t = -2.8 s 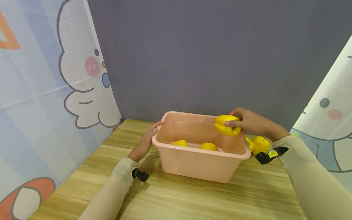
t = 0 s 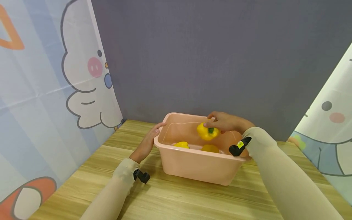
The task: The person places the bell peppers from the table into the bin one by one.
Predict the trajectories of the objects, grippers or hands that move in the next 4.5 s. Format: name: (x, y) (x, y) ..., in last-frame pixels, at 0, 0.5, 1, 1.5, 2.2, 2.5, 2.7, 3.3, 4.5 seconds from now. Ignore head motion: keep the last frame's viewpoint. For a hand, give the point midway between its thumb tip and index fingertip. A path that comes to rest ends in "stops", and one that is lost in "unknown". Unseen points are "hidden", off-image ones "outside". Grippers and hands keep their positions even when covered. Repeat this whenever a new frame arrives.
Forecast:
yellow bell pepper: (208, 131) (190, 144) stops
right hand: (207, 123) (214, 120) (227, 118) (238, 117) (248, 122) (252, 126) (253, 129) (252, 138) (251, 144)

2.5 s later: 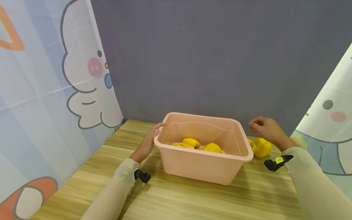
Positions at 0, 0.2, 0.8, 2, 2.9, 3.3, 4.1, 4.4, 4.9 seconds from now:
right hand: (252, 125) (253, 128) (252, 137) (252, 144) (252, 146) (251, 145) (251, 147) (251, 148) (248, 149)

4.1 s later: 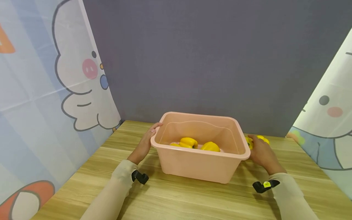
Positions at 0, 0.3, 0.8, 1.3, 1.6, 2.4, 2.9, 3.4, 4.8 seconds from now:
yellow bell pepper: (249, 144) (250, 144) (249, 146) (249, 146) (249, 146) (250, 146) (251, 145) (252, 144) (256, 136)
right hand: (249, 145) (249, 146) (245, 147) (246, 149) (247, 149) (247, 149) (250, 148) (252, 144) (261, 135)

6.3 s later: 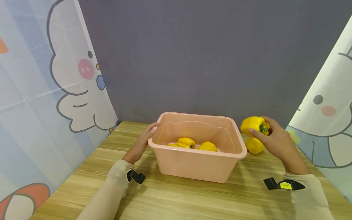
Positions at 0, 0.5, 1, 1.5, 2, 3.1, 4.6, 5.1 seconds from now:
yellow bell pepper: (254, 127) (254, 125) (252, 124) (248, 124) (244, 124) (240, 125) (233, 124) (229, 125)
right hand: (260, 125) (260, 123) (259, 121) (257, 120) (253, 121) (248, 122) (239, 121) (234, 122)

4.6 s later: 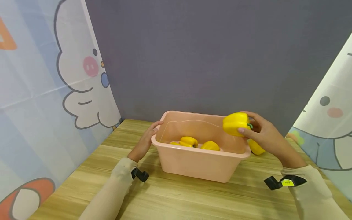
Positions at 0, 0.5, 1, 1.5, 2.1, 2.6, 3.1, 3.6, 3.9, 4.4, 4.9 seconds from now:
yellow bell pepper: (237, 124) (233, 125) (231, 126) (230, 129) (226, 127) (221, 126) (217, 123) (210, 123) (207, 122) (202, 124) (197, 125)
right hand: (242, 122) (238, 122) (235, 123) (232, 128) (227, 124) (222, 123) (216, 120) (208, 121) (204, 120) (199, 123) (193, 123)

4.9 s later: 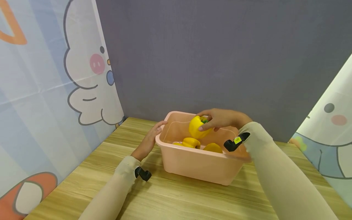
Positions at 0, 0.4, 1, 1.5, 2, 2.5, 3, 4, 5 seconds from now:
right hand: (196, 126) (196, 125) (207, 121) (219, 121) (232, 118) (246, 120) (253, 125) (267, 134) (272, 138)

